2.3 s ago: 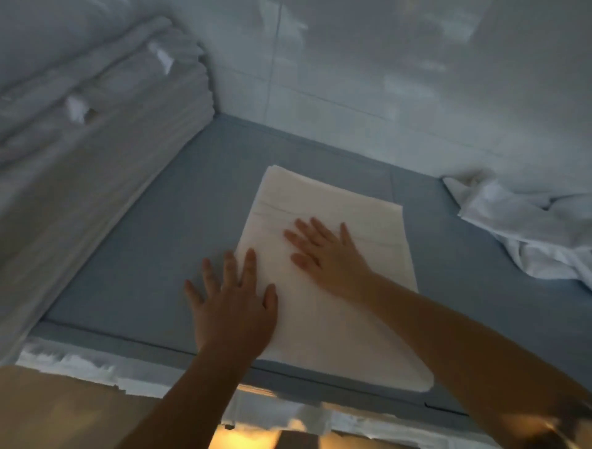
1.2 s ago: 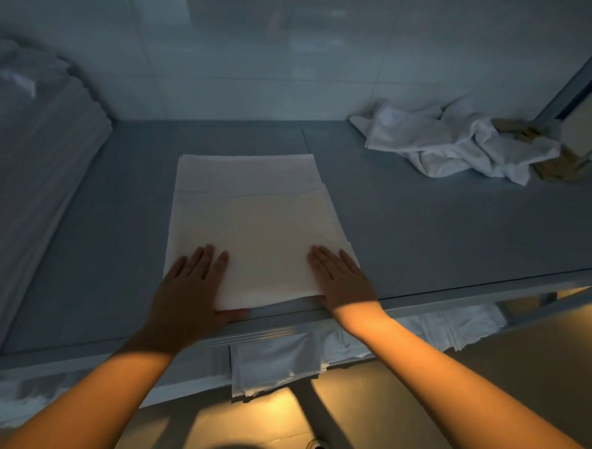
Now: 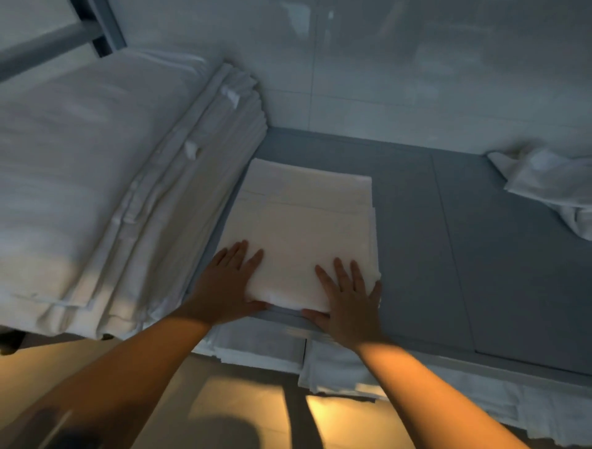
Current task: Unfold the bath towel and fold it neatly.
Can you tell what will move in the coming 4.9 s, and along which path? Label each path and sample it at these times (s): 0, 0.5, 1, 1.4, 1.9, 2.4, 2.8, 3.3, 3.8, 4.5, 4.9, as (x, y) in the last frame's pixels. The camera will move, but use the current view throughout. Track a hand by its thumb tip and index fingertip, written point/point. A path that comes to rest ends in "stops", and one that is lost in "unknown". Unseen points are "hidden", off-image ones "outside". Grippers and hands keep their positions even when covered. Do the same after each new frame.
stack of folded white cloths: (303, 229) (288, 211) stops
white bath towel: (555, 182) (555, 182) (555, 182) (555, 182) (555, 182) (555, 182) (555, 182) (590, 199) outside outside outside
left hand: (271, 300)/(260, 245) (288, 312)/(267, 277) (453, 340)/(425, 302) outside outside outside outside outside outside outside outside
right hand: (305, 308)/(319, 265) (356, 310)/(361, 282) (551, 388)/(552, 361) outside outside outside outside outside outside outside outside

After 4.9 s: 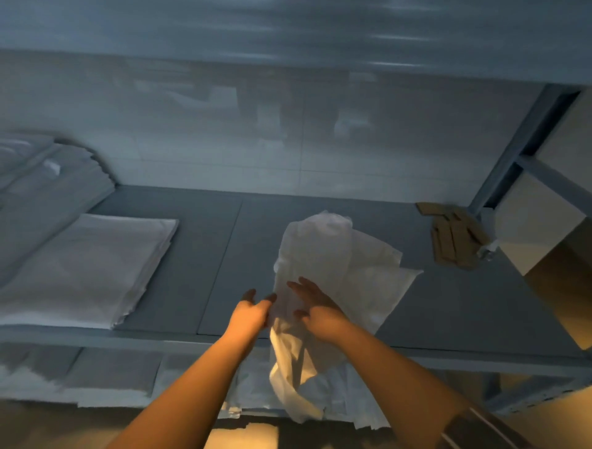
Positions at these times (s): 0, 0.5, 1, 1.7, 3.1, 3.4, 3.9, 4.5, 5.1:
white bath towel: (328, 287) (329, 283) (295, 325) (271, 348) outside (336, 371) (322, 262) (316, 267) (309, 268)
left hand: (274, 295)/(257, 290) (292, 278)/(293, 274) (253, 305)/(279, 285) (245, 280)/(233, 265) (137, 332)/(152, 323) (204, 228)/(208, 218) (261, 195)/(256, 192) (264, 211)/(260, 209) (300, 235)/(289, 220)
right hand: (297, 309)/(288, 279) (312, 291)/(303, 262) (298, 283)/(296, 274) (397, 253)/(391, 247) outside (530, 253)/(515, 244) (401, 207)/(403, 208) (339, 227)/(347, 213) (327, 234)/(334, 222)

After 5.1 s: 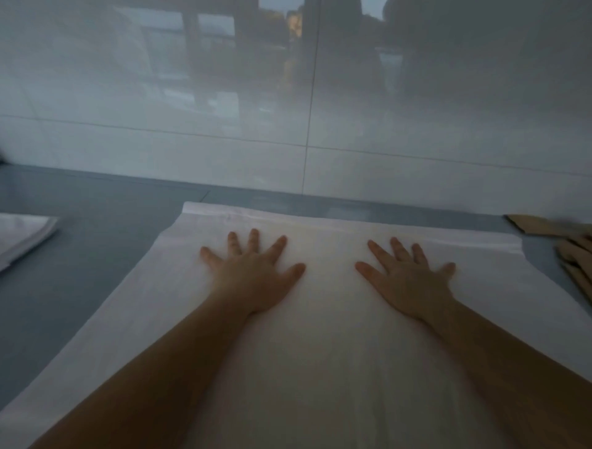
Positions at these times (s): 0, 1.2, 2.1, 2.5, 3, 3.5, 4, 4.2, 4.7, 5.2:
white bath towel: (319, 338) (302, 304) (316, 341) stops
left hand: (302, 262)/(283, 230) (240, 197)/(229, 188) (346, 222)/(344, 204) (347, 223)/(347, 208) (248, 210)/(236, 194) (251, 252)/(238, 225) (287, 278)/(277, 247) (277, 275)/(276, 247) (287, 279)/(275, 247) (280, 298)/(287, 281)
right hand: (359, 262)/(370, 238) (343, 213)/(350, 200) (360, 228)/(356, 212) (461, 245)/(465, 231) (363, 245)/(372, 227) (370, 244)/(372, 228) (337, 248)/(339, 234) (318, 279)/(318, 255) (388, 308)/(389, 276) (541, 371)/(545, 334)

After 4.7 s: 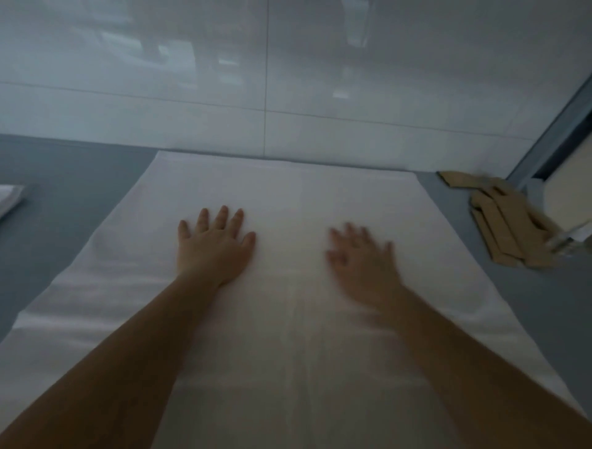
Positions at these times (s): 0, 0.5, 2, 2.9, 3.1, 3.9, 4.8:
white bath towel: (287, 287) (287, 287) (297, 313) (294, 305) (295, 300) (294, 292) (303, 290)
left hand: (251, 231)/(240, 206) (246, 246)/(251, 233) (131, 305)/(130, 283) (241, 292)/(228, 249) (246, 266)/(232, 230) (200, 244)/(200, 216) (225, 331)/(222, 292)
right hand: (332, 249)/(335, 225) (433, 283)/(442, 259) (411, 367)/(426, 322) (323, 303)/(337, 267) (320, 276)/(333, 247) (364, 279)/(377, 252) (376, 340)/(380, 305)

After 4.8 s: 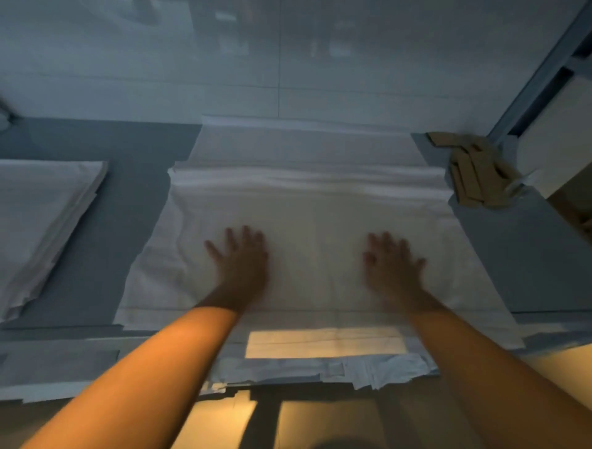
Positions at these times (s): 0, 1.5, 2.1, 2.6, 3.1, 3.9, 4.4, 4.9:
white bath towel: (314, 236) (313, 243) (324, 261) (368, 319) outside (396, 327) (325, 245) (315, 253)
left hand: (269, 250)/(263, 228) (243, 338)/(259, 298) (218, 413)/(237, 385) outside unknown
right hand: (366, 253)/(370, 233) (365, 337)/(353, 294) (475, 398)/(457, 364) outside outside outside (400, 178)/(420, 198) (346, 199)/(360, 201)

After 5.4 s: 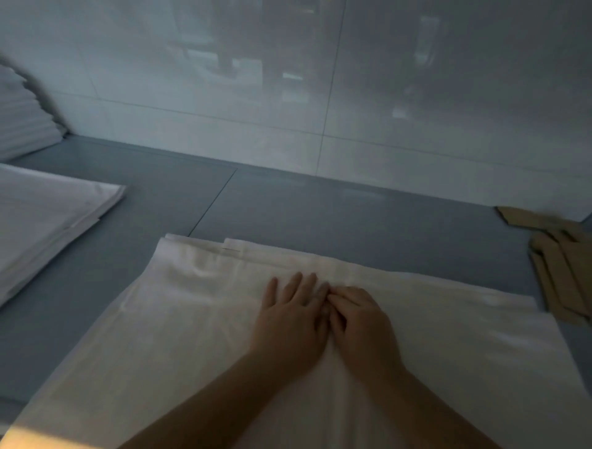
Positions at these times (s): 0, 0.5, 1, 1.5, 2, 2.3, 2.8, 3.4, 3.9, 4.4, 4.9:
left hand: (328, 310)/(327, 280) (240, 289)/(240, 270) (211, 289)/(209, 251) (246, 283)/(239, 252) (367, 388)/(354, 332) (379, 405)/(360, 336) (382, 373)/(370, 322) (374, 419)/(369, 356) (253, 390)/(252, 323) (185, 362)/(194, 311) (118, 328)/(112, 288)
right hand: (333, 310)/(327, 296) (330, 303)/(329, 284) (235, 315)/(246, 278) (270, 298)/(270, 269) (352, 337)/(347, 302) (488, 341)/(501, 319) (394, 370)/(394, 330) (390, 414)/(387, 365) (478, 423)/(479, 376) (200, 349)/(205, 310) (138, 320)/(123, 293)

